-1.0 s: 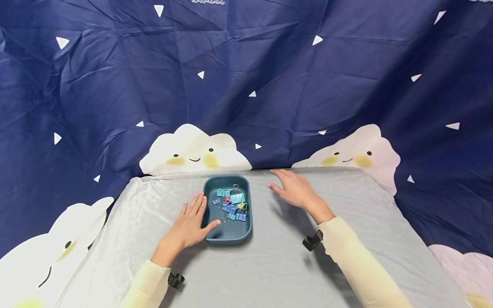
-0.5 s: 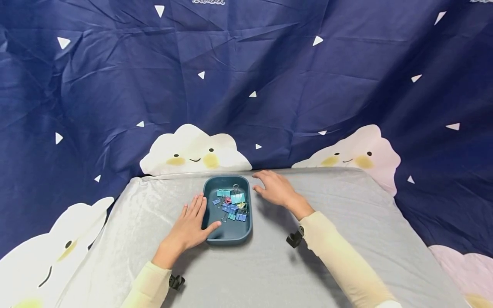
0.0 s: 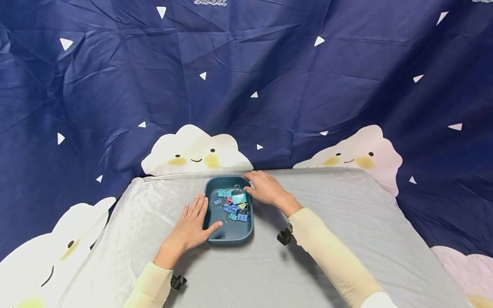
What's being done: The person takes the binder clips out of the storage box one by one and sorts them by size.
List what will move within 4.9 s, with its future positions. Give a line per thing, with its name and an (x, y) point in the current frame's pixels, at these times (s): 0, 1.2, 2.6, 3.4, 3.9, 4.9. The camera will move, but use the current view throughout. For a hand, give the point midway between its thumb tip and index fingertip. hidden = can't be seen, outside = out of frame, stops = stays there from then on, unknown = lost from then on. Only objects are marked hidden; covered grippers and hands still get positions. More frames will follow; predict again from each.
large teal binder clip: (239, 198) (237, 200) hidden (237, 193) (239, 193) (254, 186)
right hand: (249, 183) (242, 189) (239, 198) (242, 190) (246, 187) (264, 183)

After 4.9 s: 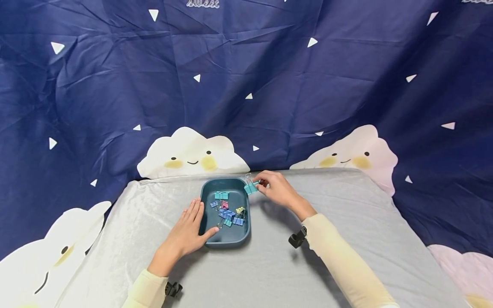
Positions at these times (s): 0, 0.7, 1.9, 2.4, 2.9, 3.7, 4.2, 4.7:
large teal binder clip: (250, 187) (264, 188) (274, 194) stops
right hand: (260, 184) (274, 185) (284, 191) (285, 195) (285, 195) (286, 191) (274, 188) (259, 185)

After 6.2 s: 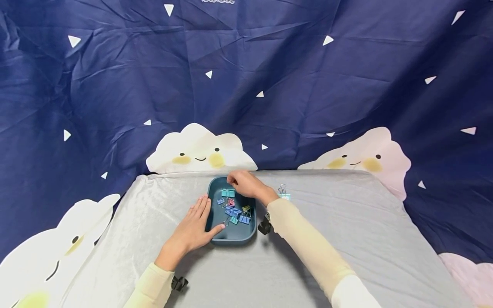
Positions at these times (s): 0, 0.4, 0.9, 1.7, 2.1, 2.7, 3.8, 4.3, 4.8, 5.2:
large teal binder clip: (228, 193) (228, 193) (229, 199) (229, 202) (230, 201) (230, 195) (247, 186) (260, 183) (276, 180) (289, 180)
right hand: (235, 183) (234, 187) (235, 195) (233, 198) (233, 196) (237, 189) (255, 180) (268, 178) (285, 176) (299, 177)

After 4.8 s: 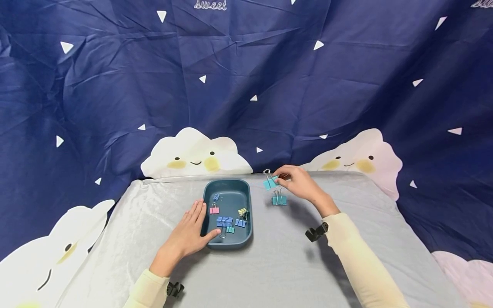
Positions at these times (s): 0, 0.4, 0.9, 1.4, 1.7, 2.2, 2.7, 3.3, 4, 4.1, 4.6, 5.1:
large teal binder clip: (270, 182) (284, 182) (295, 186) (298, 193) (300, 196) stops
right hand: (279, 178) (293, 179) (305, 182) (310, 188) (311, 191) (311, 196) (310, 196) (311, 195) (312, 193) (309, 192) (293, 188) (270, 187)

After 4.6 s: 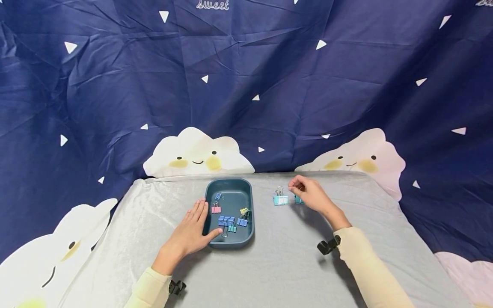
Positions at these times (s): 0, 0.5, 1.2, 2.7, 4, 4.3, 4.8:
large blue binder clip: (226, 221) (226, 221) (226, 221) (224, 221) (230, 218) (230, 217) (235, 210)
right hand: (295, 188) (271, 187) (240, 196) (228, 221) (234, 211) (235, 210) (241, 204)

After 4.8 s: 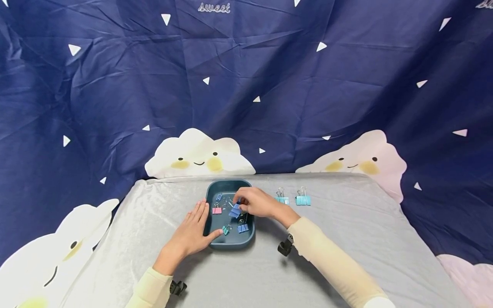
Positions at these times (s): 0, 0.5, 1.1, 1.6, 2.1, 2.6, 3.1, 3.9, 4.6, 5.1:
large blue binder clip: (236, 210) (244, 206) (258, 200) (275, 195) (294, 192) (306, 191) (316, 192) (322, 196) (324, 200) (324, 200)
right hand: (242, 205) (251, 200) (267, 196) (284, 190) (303, 188) (317, 188) (327, 189) (334, 192) (335, 197) (336, 198)

